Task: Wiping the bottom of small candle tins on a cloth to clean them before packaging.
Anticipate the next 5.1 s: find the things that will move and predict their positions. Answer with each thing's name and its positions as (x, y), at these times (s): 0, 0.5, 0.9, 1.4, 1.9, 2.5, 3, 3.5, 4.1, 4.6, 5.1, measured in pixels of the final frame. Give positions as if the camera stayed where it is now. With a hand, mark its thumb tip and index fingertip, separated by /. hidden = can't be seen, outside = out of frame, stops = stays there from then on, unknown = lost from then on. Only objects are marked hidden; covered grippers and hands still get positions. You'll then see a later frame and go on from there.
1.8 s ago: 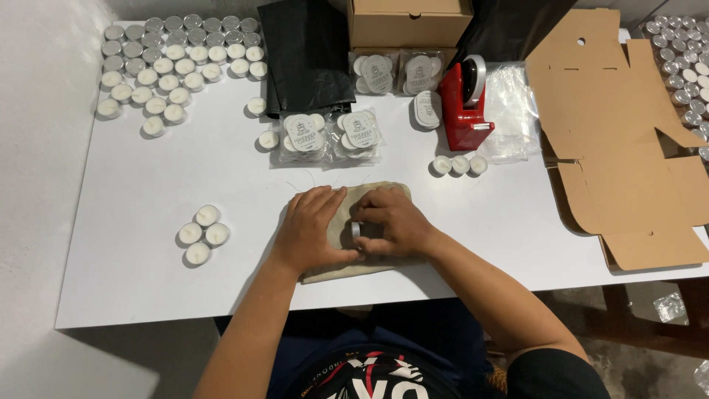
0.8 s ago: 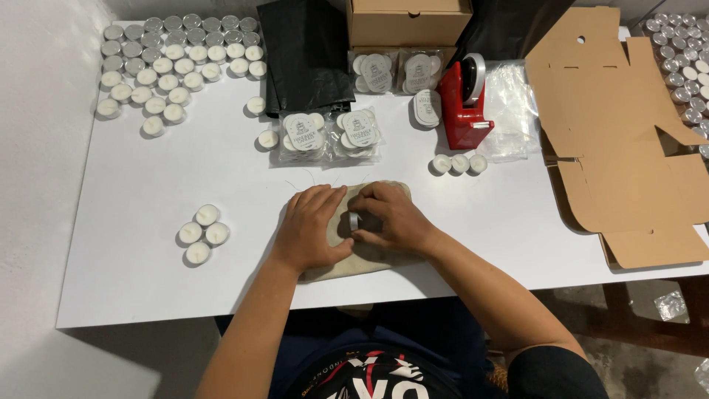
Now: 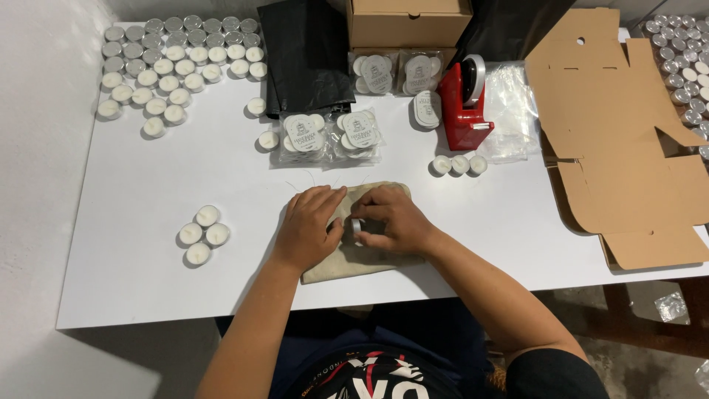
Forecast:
white tealight candle in metal tin: (357, 229) (358, 227) (356, 212) (357, 216) (365, 224) (500, 168) (497, 165) stops
white tealight candle in metal tin: (217, 234) (217, 234) (217, 234) (217, 234) (217, 234) (217, 234) (217, 234) (217, 234) (219, 235) (317, 234) (348, 228)
left hand: (335, 220)/(345, 188) (335, 219)/(346, 189) (336, 219)/(346, 189) (335, 218)/(345, 189) (335, 219)/(345, 189) (335, 220)/(345, 192) (335, 220)/(345, 192) (323, 216)/(328, 194) (227, 243)/(214, 228) (321, 247)/(324, 225) (358, 261)/(341, 198)
right hand: (351, 238)/(353, 220) (352, 241)/(354, 221) (355, 223)/(354, 200) (357, 217)/(352, 203) (366, 232)/(358, 213) (495, 176)/(506, 165) (497, 177)/(512, 168) (382, 246)/(378, 224) (373, 240)/(378, 222) (373, 238)/(378, 221) (367, 234)/(359, 212)

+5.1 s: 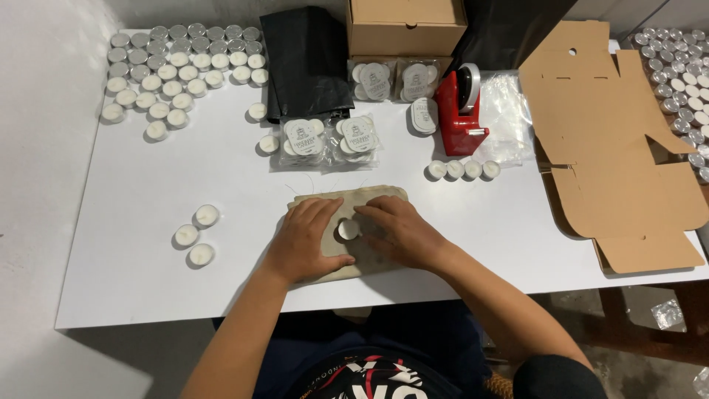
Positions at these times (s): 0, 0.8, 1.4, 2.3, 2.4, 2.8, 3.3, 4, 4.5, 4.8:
right hand: (366, 236)/(358, 214) (341, 240)/(348, 219) (338, 249)/(340, 216) (340, 244)/(337, 211) (348, 237)/(340, 218) (339, 245)/(337, 219) (343, 245)/(341, 223) (343, 241)/(345, 221) (344, 245)/(346, 224) (346, 227)/(345, 203)

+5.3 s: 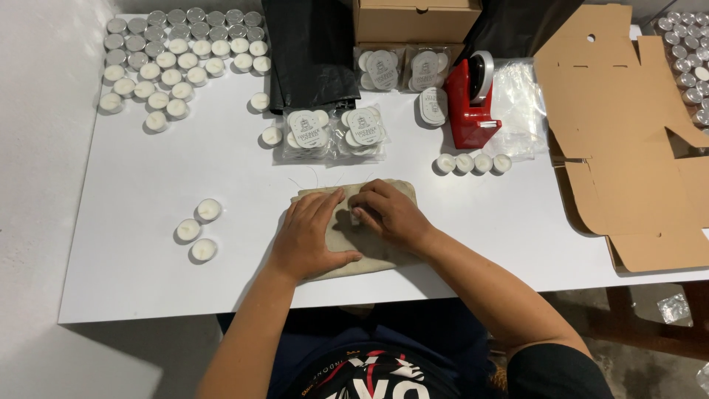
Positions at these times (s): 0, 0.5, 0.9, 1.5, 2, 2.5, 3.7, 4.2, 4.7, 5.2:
white tealight candle in metal tin: (356, 216) (353, 217) (354, 232) (355, 231) (354, 223) (354, 209) (354, 218) (354, 211) (359, 214) (358, 218)
right hand: (356, 211)/(353, 201) (350, 223)/(349, 206) (349, 245)/(351, 221) (349, 246)/(352, 223) (352, 236)/(351, 212) (353, 223)/(352, 200) (352, 231)/(352, 207) (351, 225)/(350, 198) (358, 206)/(352, 199) (360, 231)/(350, 209)

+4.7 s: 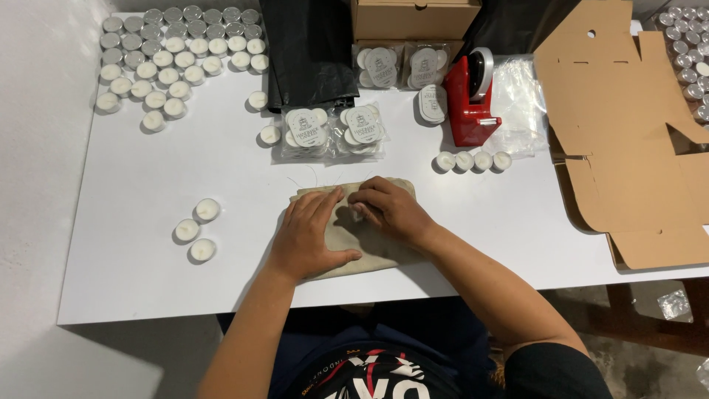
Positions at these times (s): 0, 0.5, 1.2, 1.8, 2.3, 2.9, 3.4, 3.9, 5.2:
white tealight candle in metal tin: (358, 213) (358, 217) (354, 215) (353, 214) (354, 215) (355, 217) (355, 217) (416, 161) hidden
left hand: (362, 255)/(339, 189) (359, 254)/(339, 189) (360, 254)/(339, 188) (359, 254)/(339, 188) (360, 255)/(339, 189) (360, 255)/(339, 189) (363, 254)/(340, 189) (359, 254)/(339, 189) (223, 269)/(217, 253)
right hand: (357, 205)/(351, 198) (359, 231)/(349, 208) (351, 224)/(356, 202) (347, 225)/(357, 203) (342, 229)/(356, 203) (352, 229)/(350, 209) (352, 229)/(352, 208) (413, 172)/(418, 151) (400, 188)/(397, 158)

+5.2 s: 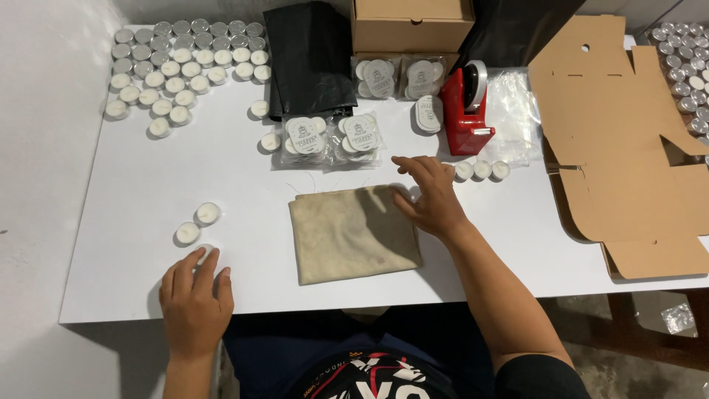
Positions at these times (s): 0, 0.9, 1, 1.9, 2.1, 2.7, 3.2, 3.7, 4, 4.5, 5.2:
white tealight candle in metal tin: (205, 254) (349, 215) (350, 215) (348, 214) (348, 215) (346, 218) (348, 217) (349, 219) stops
left hand: (222, 269)/(216, 252) (357, 243)/(353, 182) (354, 246)/(344, 180) (349, 251)/(333, 184) (349, 251)/(332, 187) stops
right hand: (396, 193)/(393, 164) (378, 216)/(365, 193) (365, 227)/(353, 201) (341, 235)/(347, 202) (342, 225)/(348, 206) (336, 229)/(353, 206) (336, 238)/(349, 202) (339, 238)/(345, 203) (340, 232)/(352, 210) (339, 235)/(352, 213) (334, 242)/(343, 205)

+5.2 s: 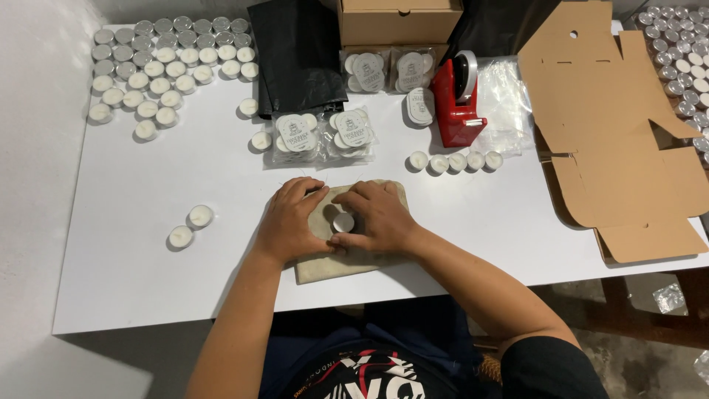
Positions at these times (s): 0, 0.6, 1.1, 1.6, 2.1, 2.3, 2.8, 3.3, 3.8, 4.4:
right hand: (331, 242)/(339, 205) (333, 243)/(338, 205) (342, 230)/(339, 207) (346, 216)/(341, 202) (345, 214)/(338, 202) (342, 226)/(339, 203) (340, 230)/(339, 203) (346, 217)/(342, 204) (341, 230)/(338, 201) (341, 229)/(338, 203)

